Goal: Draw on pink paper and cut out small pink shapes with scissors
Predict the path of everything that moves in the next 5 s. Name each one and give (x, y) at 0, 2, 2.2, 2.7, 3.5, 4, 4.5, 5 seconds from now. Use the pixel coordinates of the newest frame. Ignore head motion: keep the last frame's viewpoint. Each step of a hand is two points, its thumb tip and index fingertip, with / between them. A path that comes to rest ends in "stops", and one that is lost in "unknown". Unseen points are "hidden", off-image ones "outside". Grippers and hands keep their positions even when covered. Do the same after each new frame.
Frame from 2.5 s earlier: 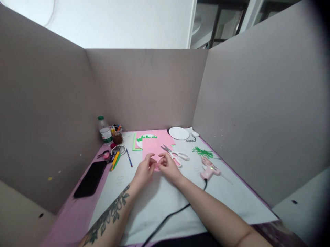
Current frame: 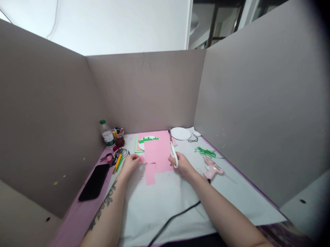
white-handled scissors: (173, 148) (190, 141) (186, 142) (173, 148) (166, 155) (160, 160) (154, 165) (157, 161)
large pink paper sheet: (159, 155) (159, 155) (159, 155) (159, 155) (163, 153) (120, 129) (119, 140) (123, 142)
small rounded pink paper cutout: hidden (175, 154) (173, 155) (141, 160) (140, 161) stops
right hand: (168, 158)/(171, 158) (176, 153)/(180, 152) (175, 153)/(179, 150) (167, 160)/(170, 157) (163, 167)/(166, 165) (161, 175)/(157, 174) (155, 181)/(151, 179) (156, 173)/(155, 174)

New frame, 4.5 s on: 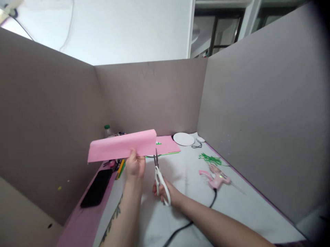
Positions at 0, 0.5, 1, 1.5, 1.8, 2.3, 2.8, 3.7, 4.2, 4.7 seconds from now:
white-handled scissors: (158, 172) (161, 168) (161, 166) (160, 167) (179, 157) (185, 152) (180, 159) stops
large pink paper sheet: (124, 145) (128, 148) (128, 149) (127, 149) (136, 146) (160, 155) (162, 158) stops
small pink paper rectangle: hidden (165, 151) (164, 150) (176, 175) (176, 175) (176, 175) (178, 176) (174, 176) stops
left hand: (133, 148)/(133, 145) (136, 150)/(135, 146) (136, 150)/(135, 146) (135, 150)/(133, 145) (135, 150)/(135, 144) (148, 154)/(147, 151) (175, 177)/(174, 178) (168, 175)/(171, 171) (170, 178)/(173, 178) (167, 180)/(173, 179)
right hand: (159, 189)/(155, 187) (159, 181)/(158, 181) (158, 180)/(160, 180) (160, 181)/(158, 181) (176, 166)/(170, 169) (180, 158)/(177, 161) (182, 161)/(186, 159) (180, 170)/(179, 169) (180, 173)/(177, 173) (183, 183)/(177, 182)

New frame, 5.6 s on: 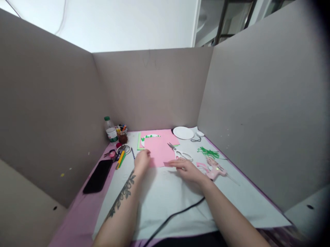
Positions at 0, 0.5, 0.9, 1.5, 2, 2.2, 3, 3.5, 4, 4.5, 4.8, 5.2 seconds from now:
small rounded pink paper cutout: (142, 157) (142, 156) (167, 157) (169, 159) stops
small pink paper rectangle: (168, 165) (175, 160) (172, 158) (171, 159) (171, 159) (171, 159) (172, 159) (172, 158) stops
left hand: (149, 157)/(151, 154) (142, 155)/(140, 157) (167, 156)/(166, 156) (171, 159)/(165, 156) (171, 160)/(166, 156) (171, 160)/(167, 157) (172, 160)/(172, 159) (173, 159)/(170, 159) (172, 159)/(169, 157) (171, 160)/(169, 158) (172, 160)/(168, 161) (172, 160)/(168, 162)
right hand: (177, 168)/(167, 166) (178, 156)/(180, 156) (174, 158)/(178, 151) (173, 157)/(173, 155) (175, 158)/(173, 158) (174, 158)/(174, 159) (174, 157)/(175, 159) (174, 157)/(174, 159) (174, 157)/(174, 160) (174, 157)/(176, 155) (173, 158)/(176, 154) (175, 158)/(173, 155)

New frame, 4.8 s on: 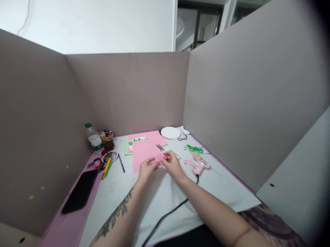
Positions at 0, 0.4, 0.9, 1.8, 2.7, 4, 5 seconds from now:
left hand: (160, 162)/(157, 164) (161, 162)/(156, 165) (161, 161)/(157, 163) (158, 160)/(156, 161) (154, 162)/(155, 159) (155, 160)/(155, 157) (156, 162)/(159, 161)
right hand: (162, 160)/(164, 155) (163, 160)/(162, 157) (161, 160)/(162, 160) (160, 160)/(159, 157) (162, 162)/(158, 161) (161, 161)/(158, 161) (157, 164)/(158, 165)

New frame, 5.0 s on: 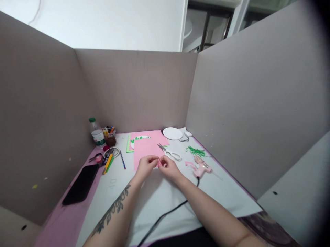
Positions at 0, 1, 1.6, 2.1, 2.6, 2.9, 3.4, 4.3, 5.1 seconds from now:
small rounded pink paper cutout: (159, 163) (158, 161) (158, 162) (153, 157) (146, 158) (146, 158) (154, 157) (157, 158) (157, 158)
small pink paper rectangle: (160, 163) (159, 161) (159, 163) (159, 162) (162, 163) (162, 163) (162, 157) (159, 157) (158, 156)
left hand: (158, 161)/(160, 160) (156, 158)/(156, 155) (158, 158)/(156, 163) (155, 157)/(153, 159) (149, 157)/(147, 156) (149, 157)/(146, 157) (154, 160)/(154, 157) (158, 159)/(157, 157) (162, 160)/(160, 158)

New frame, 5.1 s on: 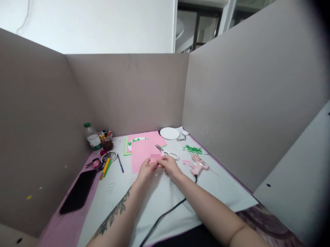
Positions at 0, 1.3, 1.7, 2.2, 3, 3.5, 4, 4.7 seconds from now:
left hand: (159, 161)/(157, 159) (159, 162)/(157, 161) (158, 163)/(155, 163) (157, 163)/(156, 164) (159, 162)/(154, 164) (159, 163)/(158, 165) stops
right hand: (158, 160)/(161, 162) (157, 162)/(162, 164) (160, 158)/(162, 163) (159, 159)/(161, 162) (159, 159)/(163, 164) (160, 161)/(160, 158) (161, 160)/(162, 161) (161, 160)/(163, 155)

